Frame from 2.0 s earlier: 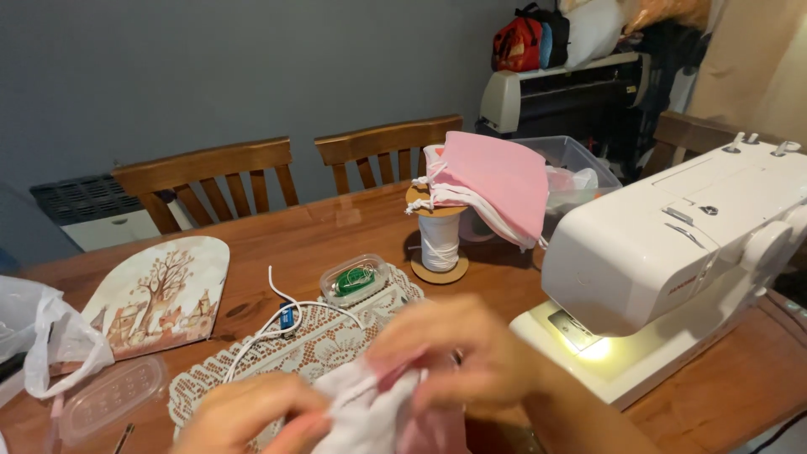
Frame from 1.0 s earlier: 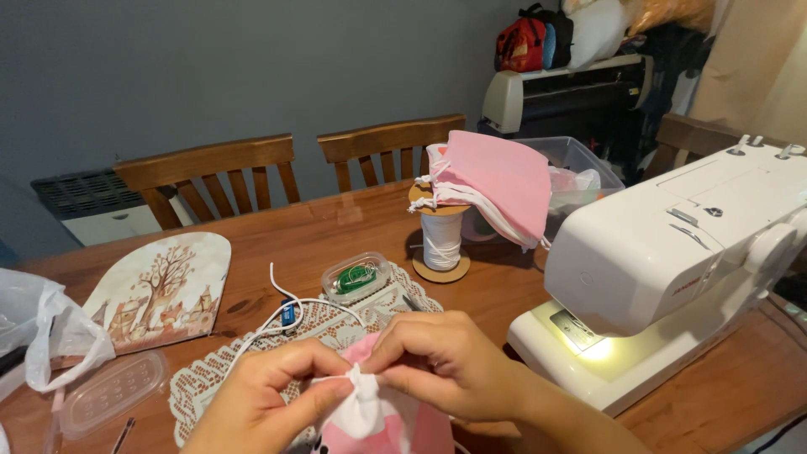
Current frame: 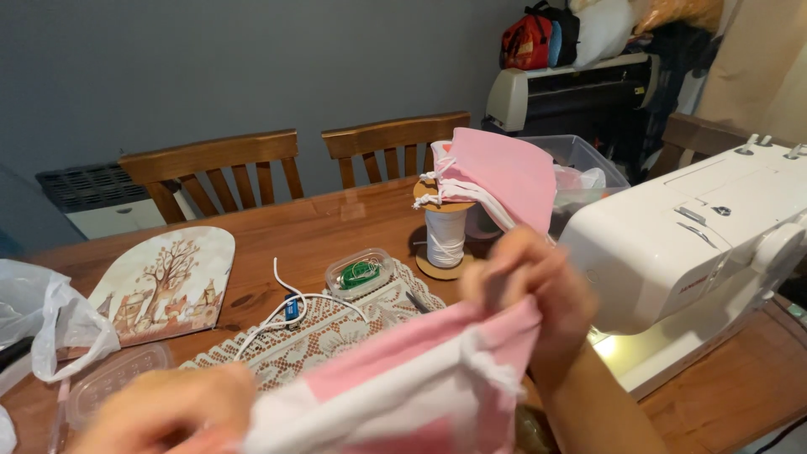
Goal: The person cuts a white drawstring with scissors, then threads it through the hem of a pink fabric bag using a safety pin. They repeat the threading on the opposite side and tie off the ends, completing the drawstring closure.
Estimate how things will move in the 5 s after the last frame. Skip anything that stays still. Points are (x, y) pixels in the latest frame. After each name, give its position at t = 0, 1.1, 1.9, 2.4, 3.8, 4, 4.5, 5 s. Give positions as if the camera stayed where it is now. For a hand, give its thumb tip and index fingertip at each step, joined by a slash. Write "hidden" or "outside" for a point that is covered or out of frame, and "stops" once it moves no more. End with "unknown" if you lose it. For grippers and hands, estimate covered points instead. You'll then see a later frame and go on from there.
pink Sofia fabric bag: (403, 391) (396, 418) (390, 429) (388, 424) (423, 427) (416, 432) (402, 434) (403, 424)
white bag drawstring: (494, 372) (321, 434) (318, 442) (316, 443) (346, 444) (350, 436) (351, 427) (328, 419)
left hand: (244, 436)/(241, 449) (350, 367)/(357, 375) (364, 381)/(354, 372) (347, 373)/(343, 393) (370, 355)/(370, 357) (374, 359)/(368, 366) (360, 352)/(354, 367) (344, 326)/(353, 342)
right hand: (554, 257)/(491, 268) (396, 343)/(385, 344) (400, 382)/(358, 364) (399, 360)/(385, 356) (396, 341)/(386, 340) (399, 346)/(384, 341) (406, 347)/(392, 348) (413, 342)/(397, 334)

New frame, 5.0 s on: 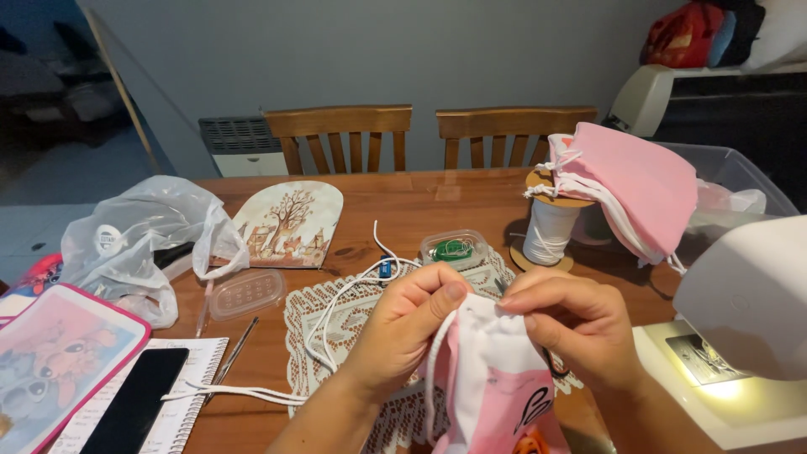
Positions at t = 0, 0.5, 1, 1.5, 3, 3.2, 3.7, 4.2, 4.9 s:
pink Sofia fabric bag: (502, 391) (490, 398) (514, 396) (493, 391) (478, 337) (514, 318) (450, 251) (481, 344) (494, 351)
white bag drawstring: (432, 366) (435, 360) (471, 364) (338, 310) (319, 310) (315, 269) (274, 204) outside outside
metal safety pin: hidden hidden (463, 293) (335, 288) hidden (242, 283) (194, 220) (319, 332) outside
left hand: (462, 287)/(465, 305) (444, 281)/(463, 303) (458, 301)/(474, 291) (319, 283)/(319, 295) (287, 284)/(284, 294) (235, 285)/(231, 294) (171, 225)/(166, 235) outside outside
right hand: (524, 319)/(507, 308) (501, 333)/(493, 317) (513, 308)/(504, 292) (658, 278)/(642, 299) (596, 240)/(605, 242) (622, 226)/(631, 226) (555, 157)/(570, 153) (612, 324)/(585, 306) outside

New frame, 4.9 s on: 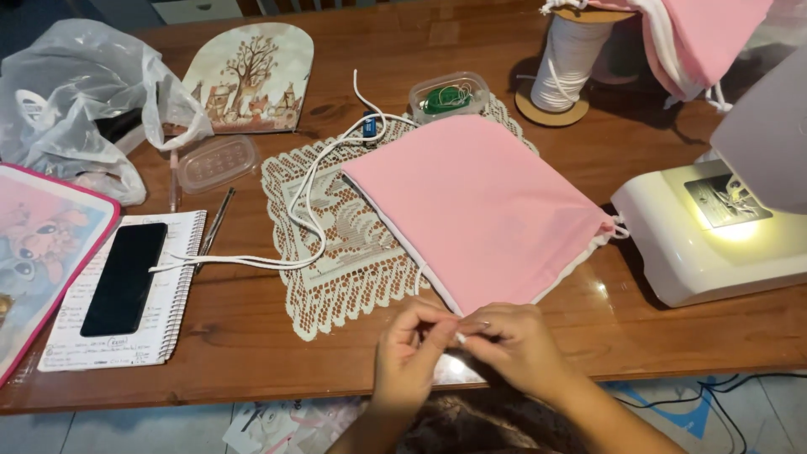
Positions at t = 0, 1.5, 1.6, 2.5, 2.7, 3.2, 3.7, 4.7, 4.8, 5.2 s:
pink Sofia fabric bag: (477, 214) (477, 214) (477, 214) (477, 214) (477, 214) (467, 175) (457, 176) (454, 179) (455, 179) (461, 175)
white bag drawstring: (462, 338) (481, 305) (488, 305) (537, 278) (548, 263) (524, 220) (491, 250) (505, 244) (508, 244) (512, 254)
metal safety pin: (474, 325) (529, 306) hidden hidden hidden hidden hidden hidden hidden hidden
left hand: (452, 324)/(454, 327) (490, 280)/(487, 235) (500, 288)/(494, 242) (519, 285)/(518, 283) (520, 271)/(521, 274) (508, 230)/(510, 235) (513, 266)/(506, 258) (503, 246)/(505, 241) (504, 244)/(507, 240) (513, 252)/(524, 240)
right hand: (454, 341)/(456, 336) (543, 317)/(534, 303) (536, 317)/(529, 304) (564, 286)/(558, 270) (586, 264)/(581, 250) (549, 217)/(548, 218) (522, 240)/(510, 235) (516, 233)/(511, 236) (519, 236)/(514, 242) (519, 251)/(523, 248)

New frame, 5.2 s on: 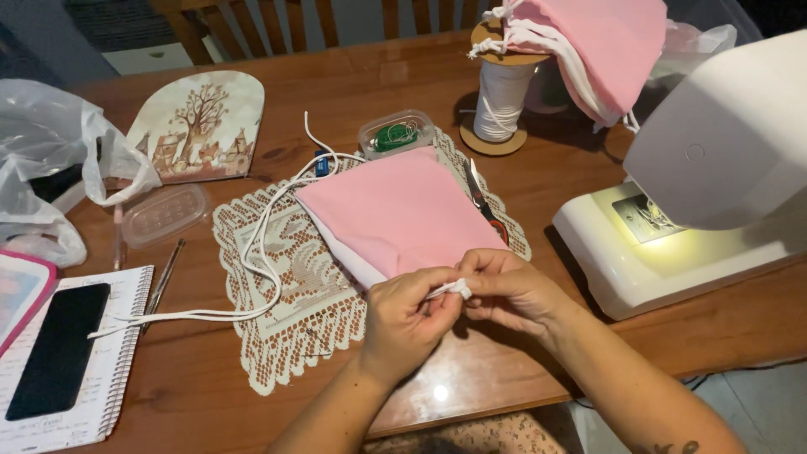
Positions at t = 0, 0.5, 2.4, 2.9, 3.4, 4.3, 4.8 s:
pink Sofia fabric bag: (395, 218) (395, 214) hidden hidden (344, 179) (438, 340) outside
white bag drawstring: (455, 289) (436, 279) hidden hidden (390, 262) hidden hidden
left hand: (453, 288)/(461, 275) (439, 288)/(443, 277) unknown

